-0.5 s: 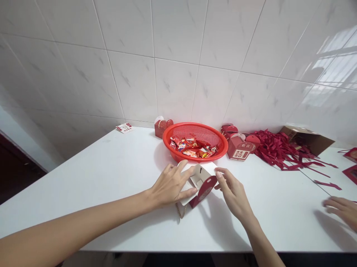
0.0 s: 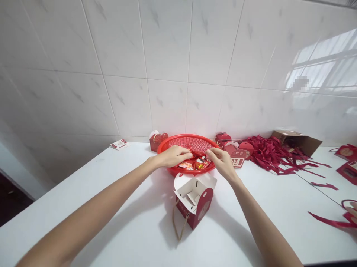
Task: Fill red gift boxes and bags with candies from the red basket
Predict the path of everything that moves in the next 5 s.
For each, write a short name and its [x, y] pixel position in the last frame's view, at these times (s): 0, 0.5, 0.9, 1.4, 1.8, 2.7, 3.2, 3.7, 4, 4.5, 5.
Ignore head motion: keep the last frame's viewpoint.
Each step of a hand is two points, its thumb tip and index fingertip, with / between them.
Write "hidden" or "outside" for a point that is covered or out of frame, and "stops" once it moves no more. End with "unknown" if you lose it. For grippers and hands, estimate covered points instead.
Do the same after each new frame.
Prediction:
left hand: [193, 157]/[189, 165] [182, 175]/[188, 175] [189, 171]/[189, 172] [197, 154]/[195, 157] [194, 153]/[193, 157] [178, 179]/[180, 174] [176, 172]/[180, 170] unknown
right hand: [206, 151]/[204, 156] [197, 153]/[196, 156] [194, 154]/[194, 158] [197, 150]/[200, 155] [201, 151]/[205, 152] [201, 150]/[204, 153] [200, 153]/[203, 155] [200, 154]/[203, 156] [199, 154]/[203, 157] [199, 154]/[202, 156] [198, 149]/[199, 152]

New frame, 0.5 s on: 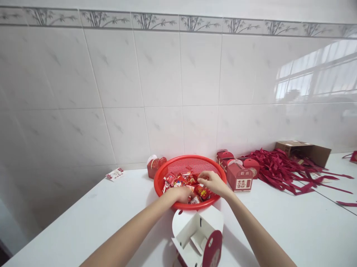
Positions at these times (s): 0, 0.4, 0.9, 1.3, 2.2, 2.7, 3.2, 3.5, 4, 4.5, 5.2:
left hand: [184, 205]/[191, 203] [191, 198]/[192, 199] [199, 177]/[198, 181] [196, 177]/[196, 180] [180, 210]/[183, 202] [178, 201]/[182, 197] unknown
right hand: [199, 177]/[198, 179] [196, 178]/[196, 181] [198, 173]/[203, 178] [202, 174]/[207, 175] [203, 173]/[206, 175] [202, 176]/[205, 178] [202, 177]/[205, 180] [201, 178]/[206, 180] [201, 177]/[204, 180] [199, 173]/[201, 176] [199, 174]/[199, 176]

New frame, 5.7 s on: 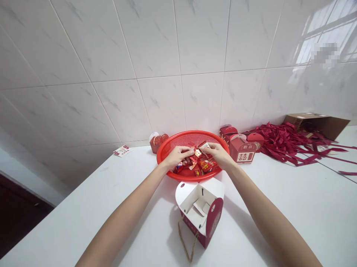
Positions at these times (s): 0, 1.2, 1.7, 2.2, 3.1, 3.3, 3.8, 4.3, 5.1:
left hand: [198, 153]/[196, 154] [195, 179]/[202, 181] [194, 165]/[189, 160] [193, 165]/[196, 166] [186, 164]/[189, 156] [189, 159]/[192, 153] [189, 157]/[193, 151] [199, 172]/[204, 173] [199, 176]/[204, 176]
right hand: [199, 148]/[199, 150] [202, 144]/[206, 147] [202, 145]/[205, 148] [202, 148]/[206, 149] [200, 150]/[203, 151] [200, 150]/[201, 150] [201, 149]/[202, 149] [206, 144]/[208, 146] [206, 144]/[209, 147]

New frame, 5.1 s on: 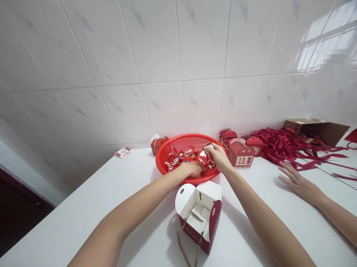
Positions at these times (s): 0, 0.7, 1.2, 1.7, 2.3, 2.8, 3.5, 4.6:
bunch of red and white candy packets: [207, 151] [206, 152] [205, 152] [208, 150] [209, 147] [194, 174] [200, 213] [200, 213]
left hand: [198, 179]/[203, 179] [201, 160]/[194, 161] [194, 156]/[197, 152] [184, 158]/[191, 154] [193, 152]/[193, 159] [194, 158]/[194, 160] [197, 169]/[199, 171] [194, 183]/[195, 185]
right hand: [204, 147]/[207, 150] [203, 149]/[206, 152] [200, 150]/[202, 153] [202, 149]/[204, 151] [205, 143]/[206, 146] [190, 181]/[193, 187] [206, 150]/[204, 151] [202, 177]/[194, 162]

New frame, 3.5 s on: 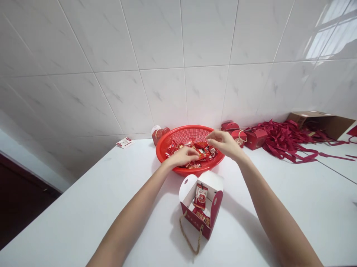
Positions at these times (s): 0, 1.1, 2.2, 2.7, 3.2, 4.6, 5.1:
red gift box with rope handles: [201, 205] [201, 205] [201, 205] [201, 205] [201, 205] [197, 221] [199, 218]
red and orange wrapped candy: hidden hidden [190, 147] [193, 148] [192, 207] hidden hidden
small red wrapped candy: hidden hidden [209, 145] [206, 145] [201, 154] hidden hidden
left hand: [199, 159]/[200, 161] [195, 172]/[196, 174] [192, 148]/[194, 148] [196, 149]/[197, 146] [191, 180]/[190, 183] [194, 207]/[197, 189] [196, 218]/[187, 205]
right hand: [208, 140]/[206, 142] [202, 167]/[195, 152] [206, 141]/[207, 139] [207, 144]/[205, 139] [204, 151]/[197, 143] [205, 244]/[204, 216] [207, 199]/[205, 192]

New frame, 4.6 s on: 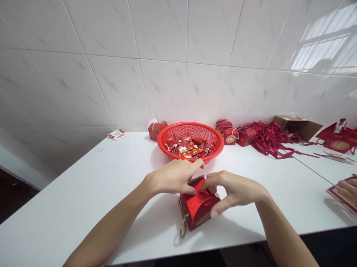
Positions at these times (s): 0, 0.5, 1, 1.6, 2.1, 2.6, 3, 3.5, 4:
red gift box with rope handles: [199, 203] [199, 202] [202, 190] [206, 191] [209, 191] [209, 187] [248, 166] [235, 142] [234, 142]
left hand: [196, 192]/[198, 177] [198, 201]/[189, 191] [200, 187]/[193, 174] [206, 194]/[203, 183] [207, 183]/[211, 159] [214, 175]/[216, 150] [200, 154]/[200, 152] [198, 156]/[198, 156] [199, 156]/[198, 156]
right hand: [208, 219]/[204, 199] [207, 186]/[204, 181] [216, 179]/[218, 183] [226, 168]/[223, 175] [214, 167]/[214, 166] [216, 166]/[220, 175] [243, 134]/[244, 140] [233, 134]/[241, 129] [232, 140]/[239, 135]

